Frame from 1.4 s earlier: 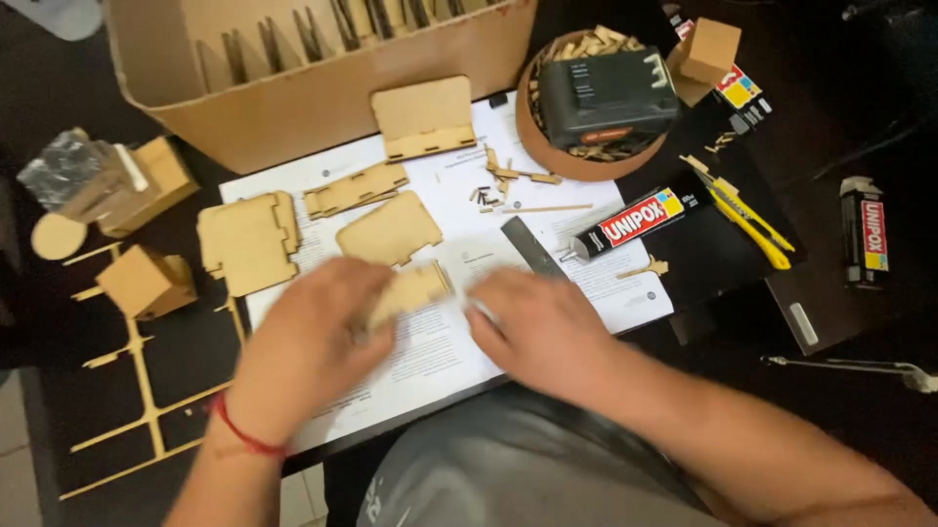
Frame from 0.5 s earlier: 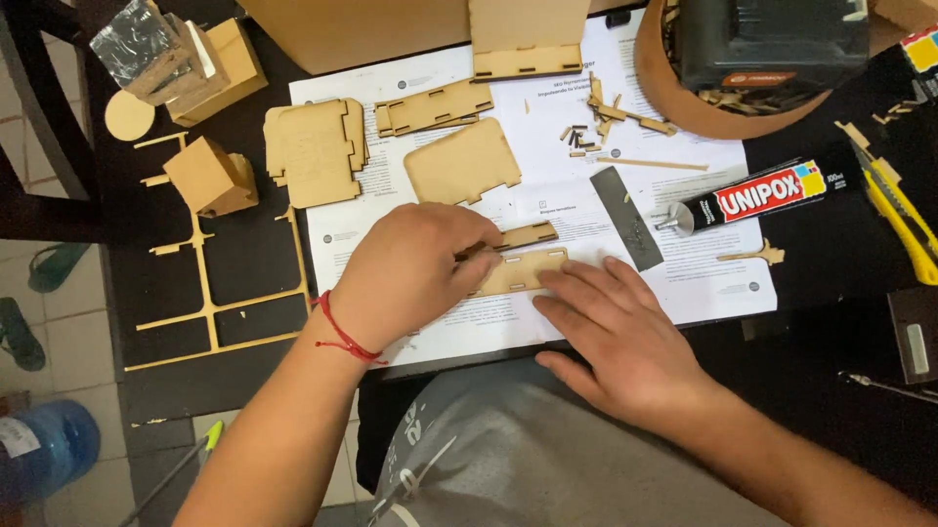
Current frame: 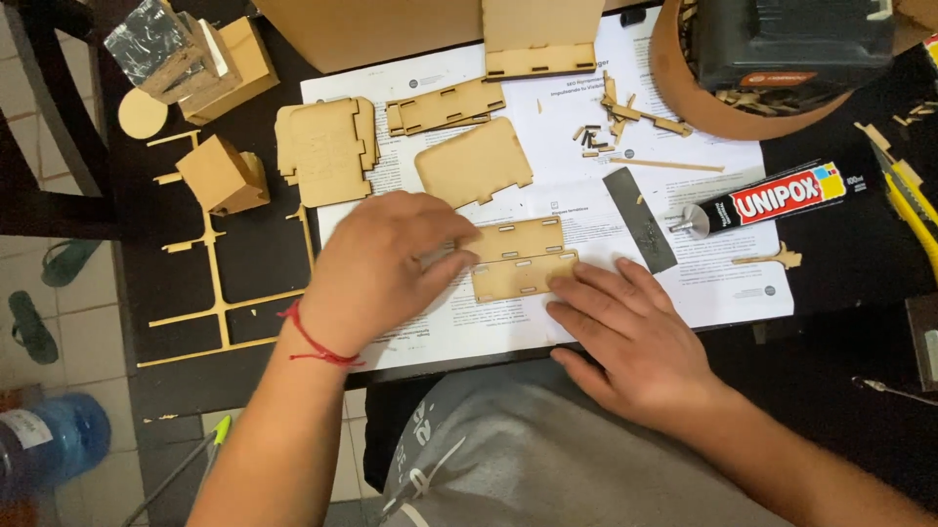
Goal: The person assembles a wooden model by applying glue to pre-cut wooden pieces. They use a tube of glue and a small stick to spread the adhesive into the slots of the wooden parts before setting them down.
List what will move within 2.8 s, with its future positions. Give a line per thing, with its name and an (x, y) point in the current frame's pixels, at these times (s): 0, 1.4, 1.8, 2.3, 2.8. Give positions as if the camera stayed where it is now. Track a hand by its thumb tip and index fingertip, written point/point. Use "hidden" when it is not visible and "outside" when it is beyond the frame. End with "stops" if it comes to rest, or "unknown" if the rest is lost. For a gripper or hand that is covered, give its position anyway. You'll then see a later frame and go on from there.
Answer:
slotted wooden strip: (525, 275) (522, 300) (535, 347) (540, 315) (524, 297)
left hand: (475, 255)/(470, 238) (477, 319)/(477, 301) (489, 365)/(495, 366) (497, 330)/(493, 321) (504, 321)/(501, 280)
right hand: (552, 353)/(550, 311) (601, 318)/(597, 293) (597, 348)/(578, 340) (598, 318)/(587, 298) (578, 308)/(574, 266)

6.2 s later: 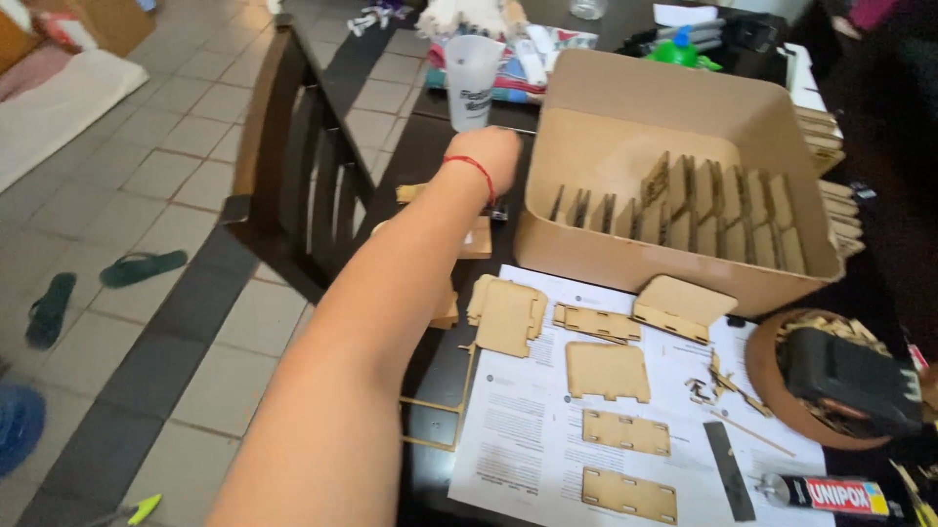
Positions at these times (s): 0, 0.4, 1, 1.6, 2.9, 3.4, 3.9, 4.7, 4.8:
small squeezed black glue tube: (500, 205) (497, 161) outside outside outside outside outside outside outside
small black cap: hidden hidden hidden outside (532, 441) stops
left hand: (500, 168)/(501, 168) (481, 135)/(479, 142) outside outside outside outside outside (634, 498)/(636, 519) (637, 500)/(637, 520)

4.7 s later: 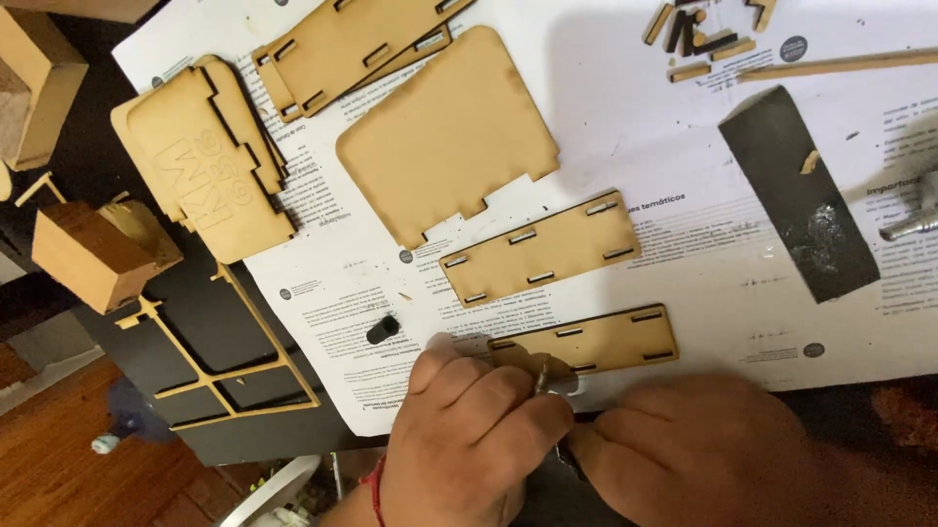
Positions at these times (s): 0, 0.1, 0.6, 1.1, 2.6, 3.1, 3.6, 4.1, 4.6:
small squeezed black glue tube: (566, 446) (569, 448) (571, 452) (593, 461) (655, 444) (648, 443) (645, 435) stops
left hand: (534, 402)/(562, 407) (541, 403)/(564, 408) (547, 419)/(570, 404) (550, 435)/(556, 419) (621, 396)/(585, 416) (604, 378)/(583, 419) (574, 367)/(580, 434) (571, 372)/(574, 433) (591, 381)/(576, 435)
right hand: (585, 456)/(574, 435) (587, 454)/(575, 437) (602, 460)/(578, 442) (613, 483)/(594, 440) (656, 507)/(643, 433) (658, 457)/(677, 441) (676, 463)/(658, 418) (656, 436)/(670, 434) (667, 422)/(690, 446)

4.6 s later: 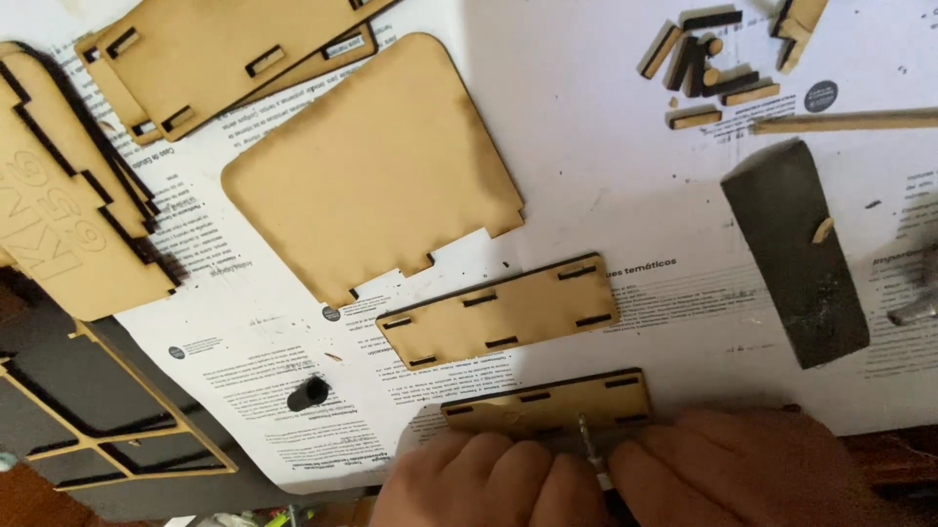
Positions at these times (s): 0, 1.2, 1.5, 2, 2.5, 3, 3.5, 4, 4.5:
small squeezed black glue tube: (611, 498) (605, 507) (593, 468) (601, 437) (570, 455) (591, 501) outside outside outside
left hand: (555, 451)/(538, 520) (547, 511)/(454, 493) (480, 458)/(442, 427) (473, 457)/(444, 421) (459, 473)/(431, 421) (458, 476)/(425, 436) outside outside outside
right hand: (633, 473)/(656, 498) (609, 516)/(602, 503) (593, 495)/(622, 472) (603, 464)/(627, 457) (575, 476)/(580, 456) (587, 514)/(572, 506) outside outside outside

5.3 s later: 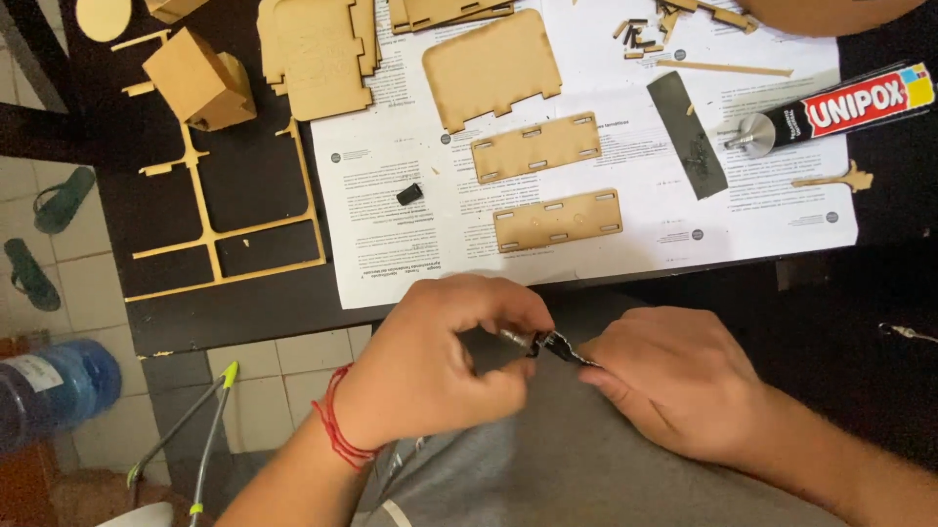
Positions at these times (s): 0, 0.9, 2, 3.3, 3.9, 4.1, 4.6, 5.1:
small squeezed black glue tube: (563, 348) (554, 375) (628, 318) (635, 267) (630, 266) (627, 261) (626, 262) (623, 251)
left hand: (515, 369)/(548, 323) (496, 390)/(519, 356) (605, 311)/(579, 288) (620, 273)/(590, 288) (579, 254)/(584, 283) (578, 267)/(584, 279) (611, 241)/(587, 275) (629, 227)/(590, 266)
right hand: (587, 375)/(588, 363) (591, 395)/(585, 374) (627, 302)/(616, 268) (623, 278)/(643, 274) (629, 283)/(653, 287) (623, 271)/(654, 274) (613, 278)/(624, 267) (635, 238)/(630, 262)

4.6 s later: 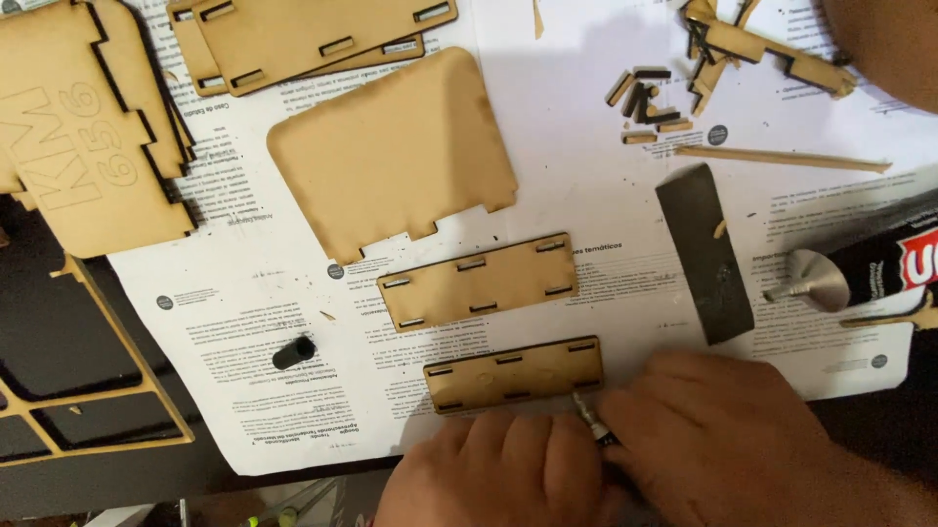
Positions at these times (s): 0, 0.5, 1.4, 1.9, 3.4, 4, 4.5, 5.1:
small squeezed black glue tube: (608, 445) (605, 438) (586, 430) (600, 405) outside outside outside outside
small black cap: (293, 353) (293, 353) (293, 353) (293, 353) (293, 353) (282, 347) outside outside
left hand: (588, 431)/(554, 479) (617, 423)/(559, 469) (582, 450)/(496, 483) (473, 401)/(439, 360) (427, 436)/(427, 388) (254, 426)/(255, 381) outside outside
right hand: (589, 459)/(604, 419) (622, 407)/(613, 430) (577, 435)/(619, 439) (607, 418)/(636, 417) outside outside outside outside

